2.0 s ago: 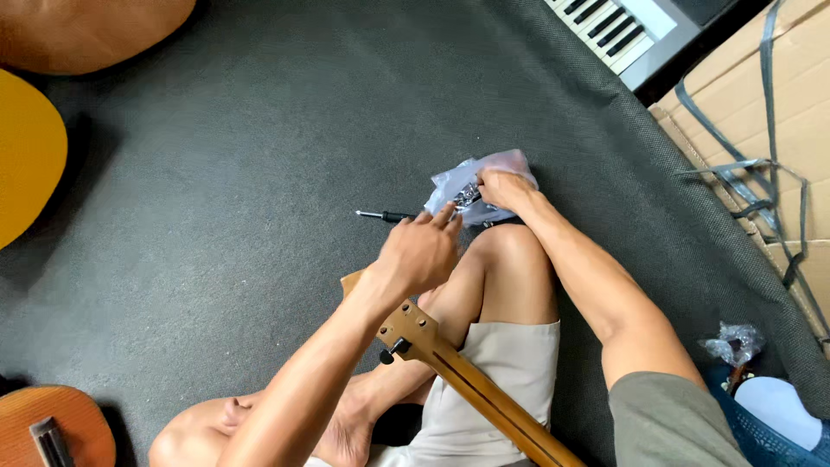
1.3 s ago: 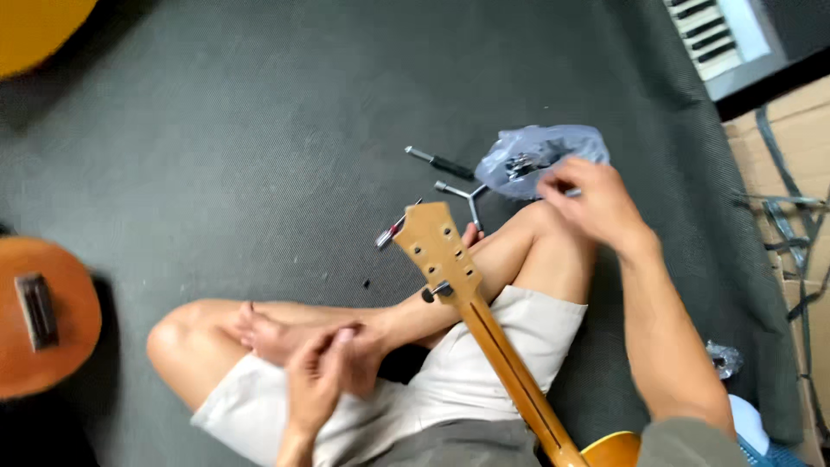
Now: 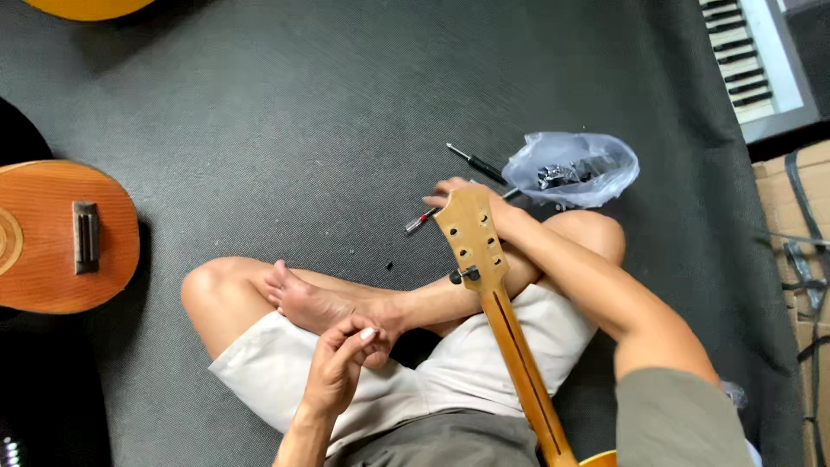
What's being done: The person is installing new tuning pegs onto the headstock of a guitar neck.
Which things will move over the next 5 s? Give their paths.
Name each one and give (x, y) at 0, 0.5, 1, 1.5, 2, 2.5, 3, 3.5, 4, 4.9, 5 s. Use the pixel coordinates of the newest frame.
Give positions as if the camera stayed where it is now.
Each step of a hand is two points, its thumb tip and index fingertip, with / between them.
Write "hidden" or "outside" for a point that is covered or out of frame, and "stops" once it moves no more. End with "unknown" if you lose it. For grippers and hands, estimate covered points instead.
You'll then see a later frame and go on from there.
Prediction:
small red-handled screwdriver: (423, 219) (489, 160) (554, 316) (490, 330) (468, 328) (477, 333) (504, 319) (518, 295) (515, 297) (524, 300) (526, 299)
left hand: (371, 330)/(376, 336) (389, 327)/(395, 329) (435, 316)/(439, 316) (431, 327)/(434, 324) (431, 321)/(425, 317) (437, 314)/(436, 317) (442, 336)/(450, 345) (399, 350)/(409, 351) (479, 277)/(464, 246) (480, 275)/(474, 253) (479, 276)/(473, 254)
right hand: (440, 218)/(437, 196) (483, 174)/(484, 170) (552, 323)/(536, 312) (510, 338)/(496, 331) (486, 342)/(455, 319) (475, 334)/(438, 312) (507, 324)/(476, 295) (529, 299)/(499, 280) (521, 300)/(493, 282) (526, 314)/(518, 296) (527, 310)/(518, 295)

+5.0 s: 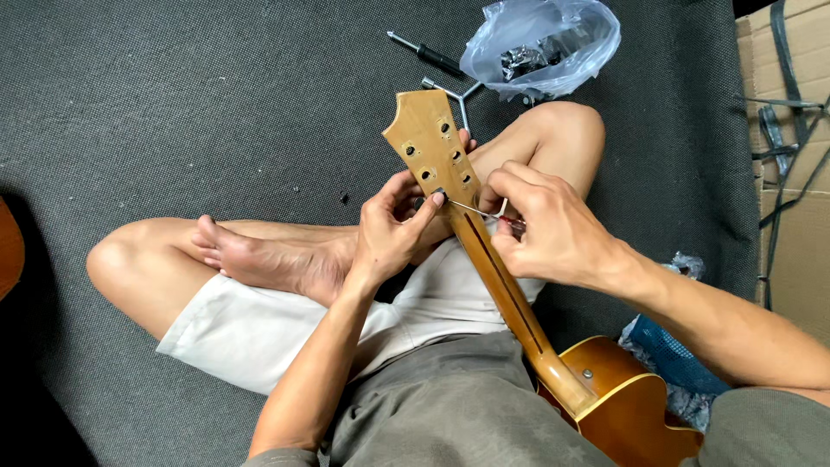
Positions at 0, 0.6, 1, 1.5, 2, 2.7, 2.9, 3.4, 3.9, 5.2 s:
small red-handled screwdriver: (501, 219) (474, 214) (486, 224) (488, 223) (497, 227) (488, 221) (486, 225) (478, 220) (470, 205) (483, 209)
left hand: (443, 197)/(433, 172) (444, 198)/(433, 171) (447, 208)/(429, 168) (437, 211)/(394, 175) (484, 220)/(500, 213) (400, 216)/(392, 203) (466, 226)/(461, 212) (425, 211)/(395, 178) (439, 202)/(431, 169) (439, 211)/(424, 177)
right hand: (502, 230)/(490, 215) (501, 234)/(467, 205) (485, 239)/(492, 223) (485, 235)/(514, 235) (494, 240)/(496, 204) (489, 240)/(525, 237) (473, 241)/(528, 240) (508, 243)/(490, 229) (473, 217)/(482, 209) (490, 224)/(496, 212)

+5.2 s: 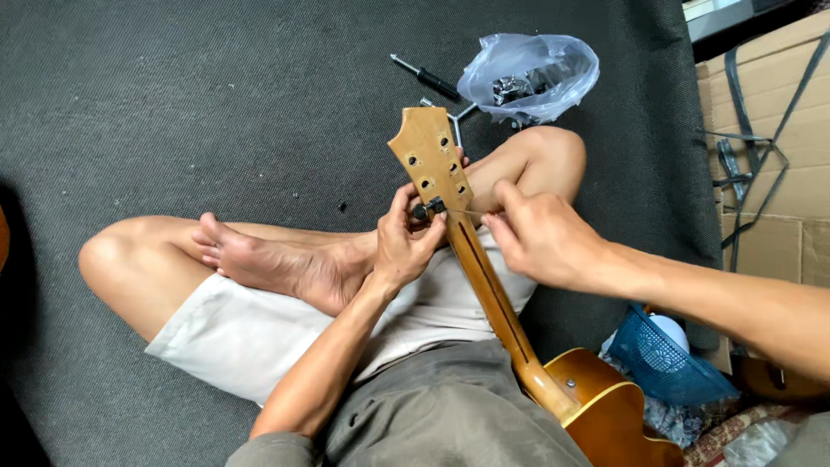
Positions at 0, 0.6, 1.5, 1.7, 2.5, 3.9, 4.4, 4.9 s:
small red-handled screwdriver: (485, 214) (472, 214) (462, 220) (474, 215) (454, 219) (468, 210) (463, 216) (465, 218)
right hand: (491, 227)/(496, 217) (484, 216)/(484, 218) (495, 240)/(488, 233) (480, 220)/(483, 220) (487, 244)/(479, 236) (467, 218)/(469, 208) (489, 238)/(487, 228) (487, 242)/(482, 234)

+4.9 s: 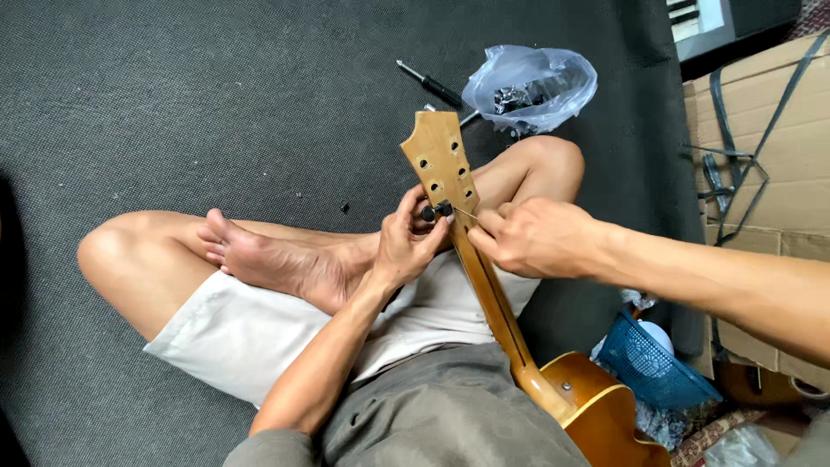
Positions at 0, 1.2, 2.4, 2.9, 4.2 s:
left hand: (449, 222)/(438, 188) (450, 220)/(439, 189) (453, 220)/(440, 185) (450, 212)/(465, 209) (445, 211)/(461, 209)
right hand: (494, 243)/(490, 234) (496, 237)/(501, 234) (479, 233)/(485, 225) (488, 214)/(488, 207) (495, 239)/(487, 219)

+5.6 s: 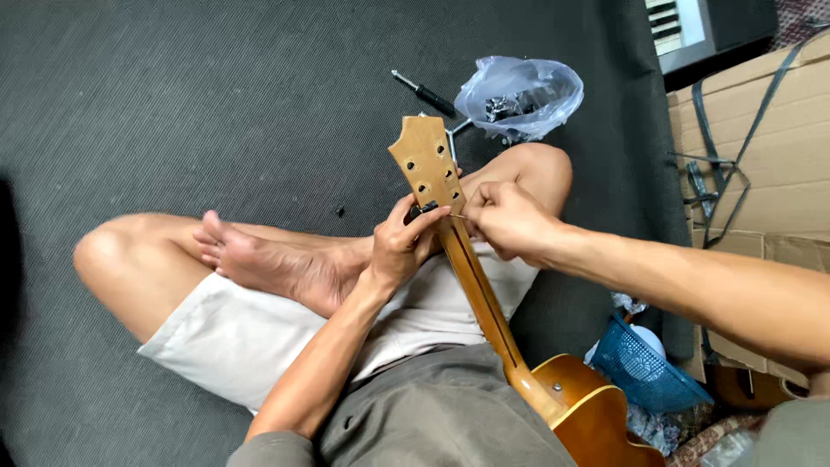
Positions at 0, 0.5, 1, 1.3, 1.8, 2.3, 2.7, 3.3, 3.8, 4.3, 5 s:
small red-handled screwdriver: (467, 217) (469, 213) (471, 209) (460, 220) (459, 221) (461, 222) (472, 219) (460, 220) (460, 221) (459, 220) (531, 140)
left hand: (437, 217)/(449, 212) (436, 215)/(450, 211) (433, 219)/(449, 216) (435, 217)/(452, 212) (437, 218)/(452, 214) (437, 216)/(452, 213) (440, 216)/(453, 213) (437, 217)/(450, 213) (436, 216)/(451, 213) (437, 215)/(450, 212) (437, 220)/(394, 161)
right hand: (469, 218)/(473, 220) (476, 208)/(483, 211) (469, 215)/(474, 211) (479, 241)/(475, 233) (483, 237)/(476, 228) (486, 238)/(473, 227) (487, 240)/(480, 222) (483, 243)/(478, 230) (480, 244)/(477, 229) (482, 243)/(475, 226) (530, 158)/(516, 156)

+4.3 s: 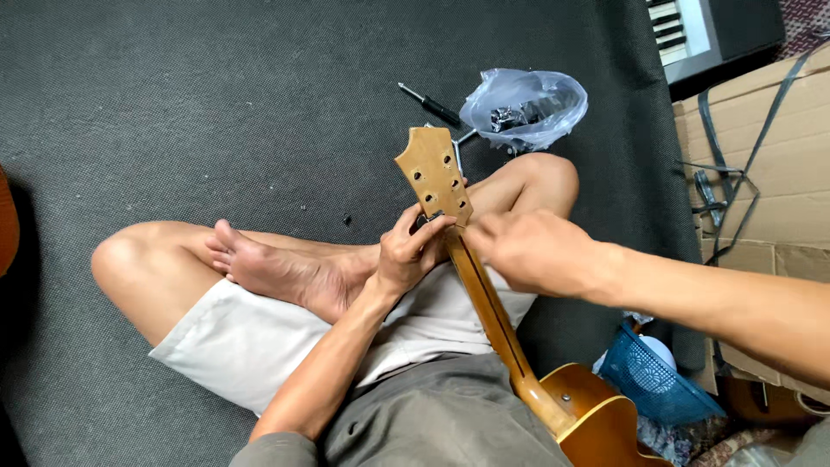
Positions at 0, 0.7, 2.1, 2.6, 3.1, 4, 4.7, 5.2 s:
small red-handled screwdriver: (464, 228) (535, 149) (521, 162) (564, 136) (487, 138) (539, 105) (524, 126) (569, 111)
left hand: (442, 224)/(455, 221) (442, 228)/(400, 171) (341, 204)/(340, 191) (348, 230)/(337, 212) (349, 228)/(336, 214) (364, 201)/(347, 202) (363, 201)/(353, 201) (370, 181)/(361, 181)
right hand: (487, 251)/(480, 235) (534, 167)/(521, 165) (509, 172)/(497, 171) (575, 131)/(561, 133) (479, 140)/(472, 138) (546, 111)/(536, 105) (526, 127)/(523, 122) (557, 116)/(553, 109)

